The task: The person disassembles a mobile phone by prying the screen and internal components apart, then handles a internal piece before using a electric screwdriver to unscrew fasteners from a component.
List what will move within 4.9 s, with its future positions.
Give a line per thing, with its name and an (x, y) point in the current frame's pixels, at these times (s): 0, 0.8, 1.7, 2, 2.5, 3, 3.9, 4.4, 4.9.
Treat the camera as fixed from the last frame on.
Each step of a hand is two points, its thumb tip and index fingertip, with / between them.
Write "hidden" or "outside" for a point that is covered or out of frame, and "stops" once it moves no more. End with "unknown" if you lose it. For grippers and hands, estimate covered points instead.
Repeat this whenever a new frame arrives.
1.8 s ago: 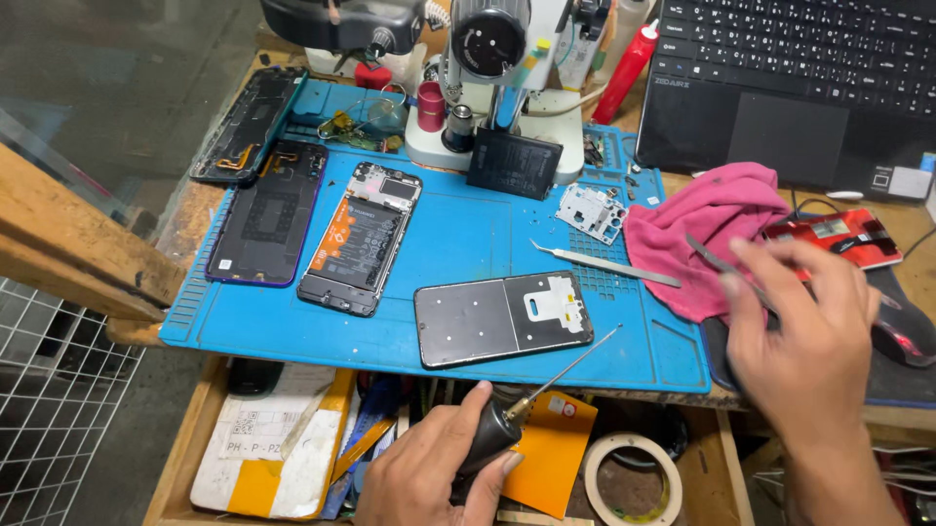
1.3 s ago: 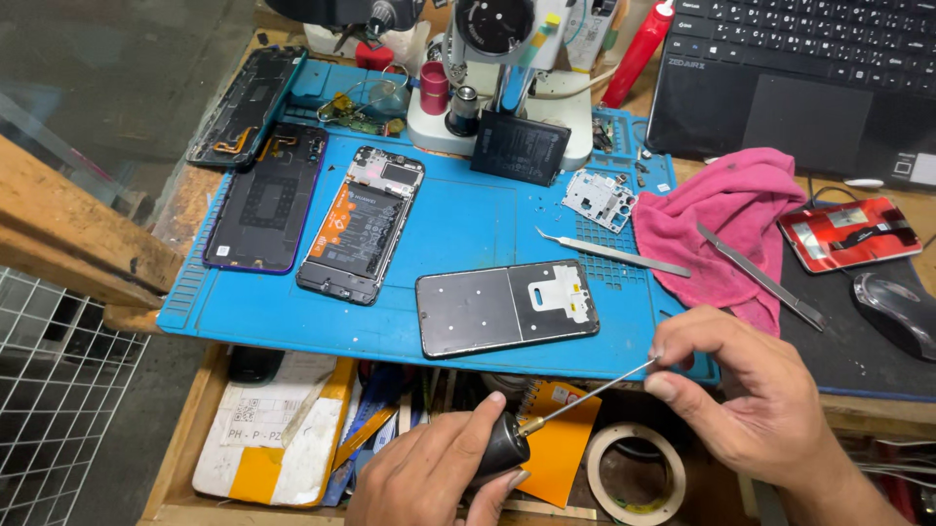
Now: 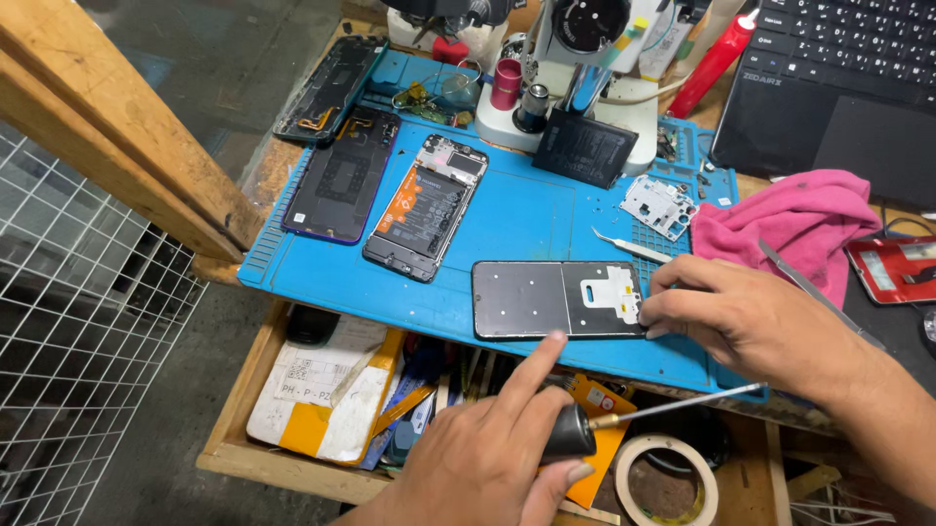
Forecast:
black electric rotary tool with long thin bit: (567, 432) (548, 392) (714, 496) (596, 403) (620, 367) (826, 412) (782, 405) stops
black phone screen panel with white patch: (557, 300) (558, 300) (578, 291) (578, 291) (578, 291) (628, 299) (574, 299) (583, 299) (586, 301)
left hand: (567, 481)/(549, 404) (556, 426)/(538, 367) outside/(715, 456) (619, 438)/(600, 370) (645, 386)/(626, 319) (635, 384)/(641, 264) (602, 376)/(623, 291) (586, 370)/(639, 299) (587, 373)/(635, 299)
right hand: (678, 330)/(642, 310) (663, 342)/(641, 331) (774, 417)/(749, 386) (681, 344)/(649, 327) (691, 375)/(693, 322) (848, 444)/(808, 337) (776, 437)/(781, 354) (763, 436)/(780, 362) (766, 429)/(780, 360)

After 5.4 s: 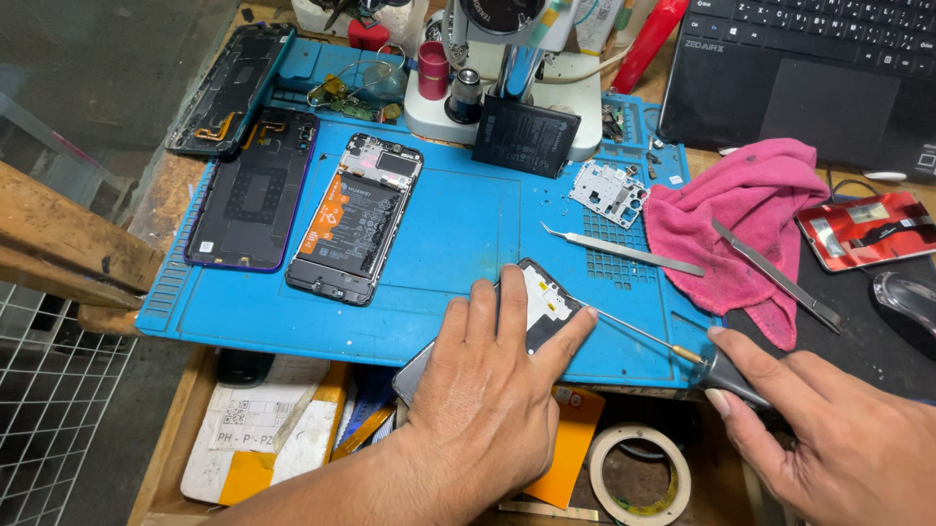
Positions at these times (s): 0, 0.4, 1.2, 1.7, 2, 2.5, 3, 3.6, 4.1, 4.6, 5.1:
black electric rotary tool with long thin bit: (731, 378) (721, 366) (709, 337) (698, 323) (692, 317) (754, 351) (750, 343) (715, 304) (689, 287) (660, 278) (630, 269)
black phone screen panel with white patch: (528, 317) (527, 317) (525, 316) (525, 317) (524, 317) (498, 321) (483, 309) stops
left hand: (541, 388)/(583, 301) (540, 388)/(582, 301) (540, 388)/(579, 301) (541, 390)/(578, 302) (542, 387)/(579, 304) (528, 389)/(600, 347) (574, 424)/(587, 342) (563, 407)/(580, 339) (555, 404)/(578, 340) stops
right hand: (716, 394)/(723, 328) (707, 383)/(711, 315) (689, 358)/(689, 286) (678, 344)/(673, 267) (674, 339)/(671, 264) (731, 364)/(731, 303) (731, 358)/(720, 292) (706, 322)/(687, 259) (678, 308)/(654, 245) (655, 303)/(627, 237) (626, 294)/(605, 233)

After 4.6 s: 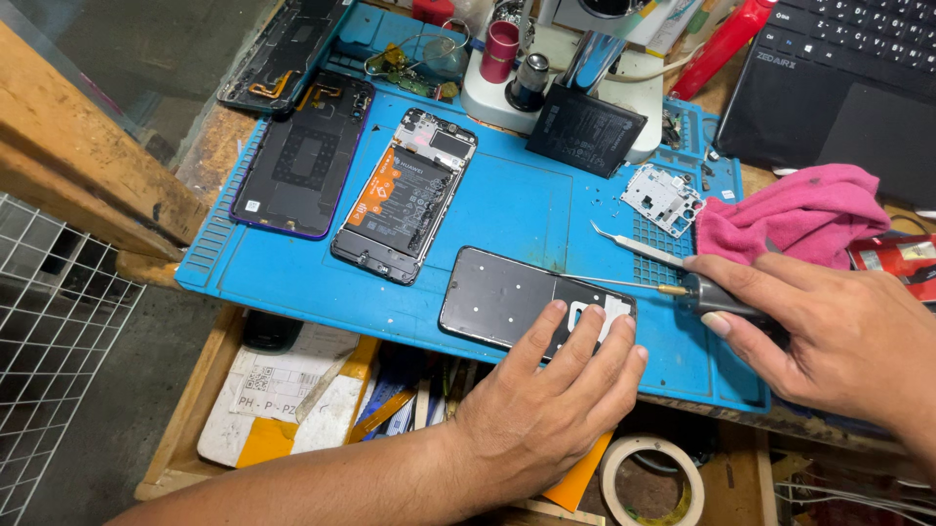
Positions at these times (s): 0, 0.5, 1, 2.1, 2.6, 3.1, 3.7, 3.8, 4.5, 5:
black electric rotary tool with long thin bit: (720, 298) (690, 286) (667, 273) (657, 257) (730, 287) (772, 442) (746, 488) (752, 494) (907, 453) (793, 352)
left hand: (605, 416)/(634, 350) (603, 417)/(634, 351) (602, 417)/(631, 351) (601, 417)/(630, 350) (601, 418)/(630, 347) (639, 462)/(646, 453) (615, 485)/(586, 489) (614, 485)/(591, 492) (636, 504)/(597, 500) (624, 426)/(645, 348)
right hand: (710, 323)/(688, 253) (683, 311)/(667, 246) (663, 302)/(648, 232) (653, 284)/(636, 220) (727, 305)/(711, 248) (788, 441)/(767, 385) (782, 495)/(753, 453) (792, 504)/(763, 459) (860, 448)/(871, 393) (778, 372)/(776, 300)

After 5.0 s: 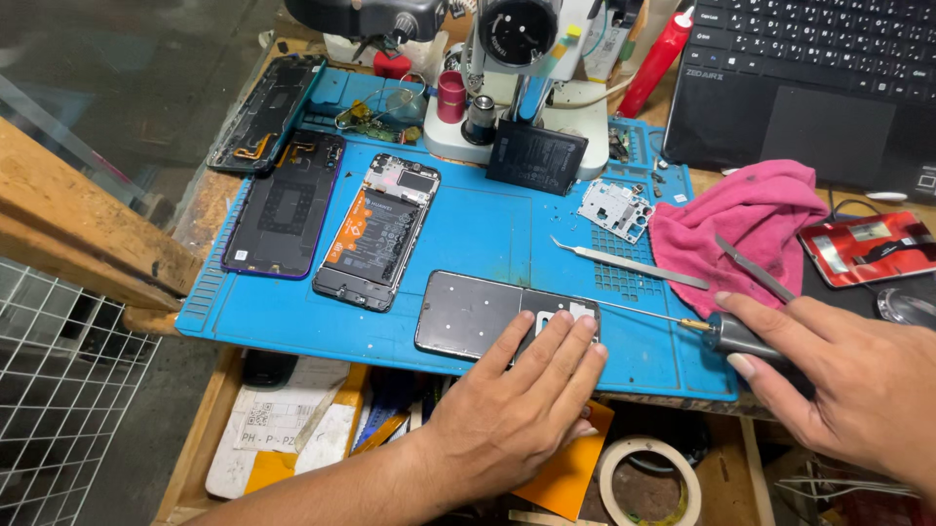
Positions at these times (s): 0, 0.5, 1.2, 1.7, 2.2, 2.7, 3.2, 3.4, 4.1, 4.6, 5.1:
black electric rotary tool with long thin bit: (744, 339) (740, 340) (727, 332) (730, 341) (698, 329) (671, 316) (651, 308) (643, 307) (615, 292) (613, 257) (759, 327)
black phone screen panel with white patch: (505, 319) (501, 320) (499, 322) (502, 323) (501, 322) (500, 319) (500, 317) (499, 317) (497, 318) (496, 317) (481, 323)
left hand: (587, 423)/(596, 347) (578, 419)/(591, 351) (588, 420)/(589, 356) (590, 419)/(593, 355) (590, 419)/(589, 356) (585, 421)/(589, 356) (584, 420)/(588, 355) (586, 420)/(587, 354) (584, 412)/(585, 351) (583, 413)/(584, 351) (457, 369)/(468, 246)
right hand: (734, 360)/(722, 292) (729, 360)/(724, 298) (721, 353)/(711, 290) (720, 357)/(713, 298) (686, 348)/(681, 288) (660, 340)/(656, 275) (643, 335)/(644, 270) (646, 334)/(637, 262) (616, 320)/(610, 254) (612, 280)/(609, 218) (755, 336)/(749, 286)

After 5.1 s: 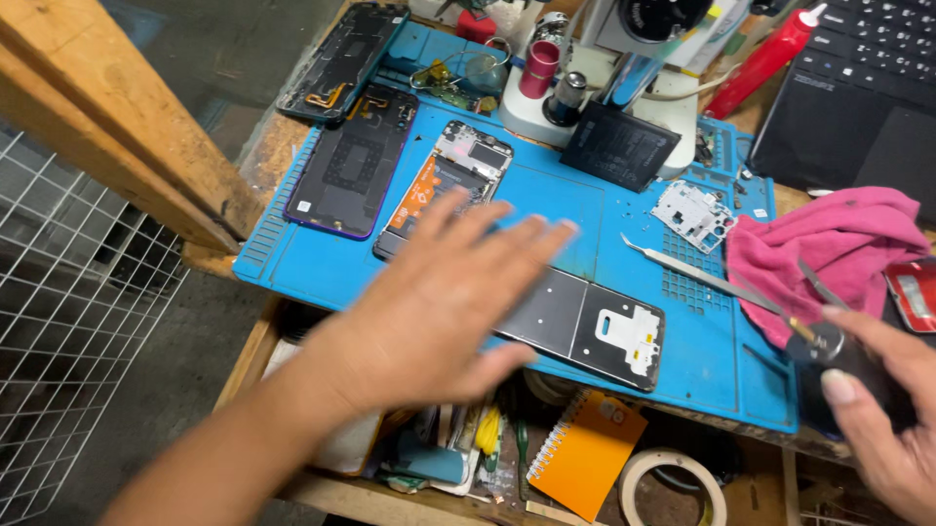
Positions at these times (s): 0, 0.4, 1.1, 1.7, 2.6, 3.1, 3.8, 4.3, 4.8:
black electric rotary tool with long thin bit: (841, 368) (810, 439) (802, 439) (786, 430) (767, 422) (758, 416) (779, 446) (761, 455) (784, 461)
black phone screen panel with white patch: (567, 321) (587, 315) (584, 307) (574, 304) (573, 305) (570, 306) (584, 318) (600, 329) (605, 340)
left hand: (529, 364)/(570, 239) (503, 340)/(547, 230) (505, 347)/(529, 245) (504, 352)/(517, 249) (505, 353)/(516, 256) (504, 356)/(515, 258) (547, 382)/(549, 300) (559, 403)/(583, 356) (558, 404)/(599, 366)
right hand: (835, 377)/(836, 324) (806, 458)/(808, 389) (797, 463)/(793, 391) (786, 453)/(780, 387) (770, 448)/(762, 376) (752, 445)/(750, 369) (775, 465)/(782, 398) (758, 482)/(764, 410) (779, 486)/(786, 409)

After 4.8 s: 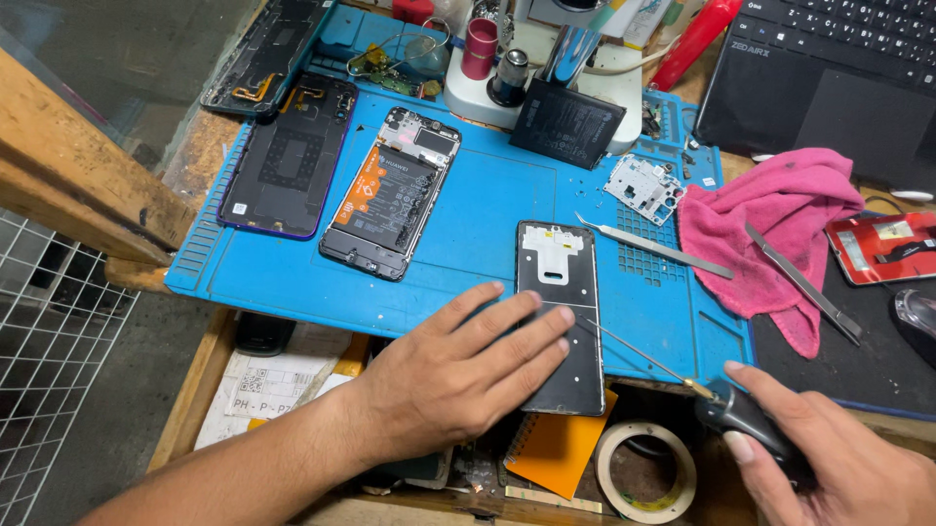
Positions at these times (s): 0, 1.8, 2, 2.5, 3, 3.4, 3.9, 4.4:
black electric rotary tool with long thin bit: (743, 416) (782, 457) (779, 448) (770, 431) (762, 417) (760, 413) (756, 407) (753, 401)
right hand: (740, 441)/(742, 367) (786, 472)/(779, 412) (779, 466)/(775, 399) (772, 448)/(770, 382) (760, 433)/(760, 368) (758, 428)/(758, 364) (756, 423)/(757, 359) (754, 421)/(755, 355)

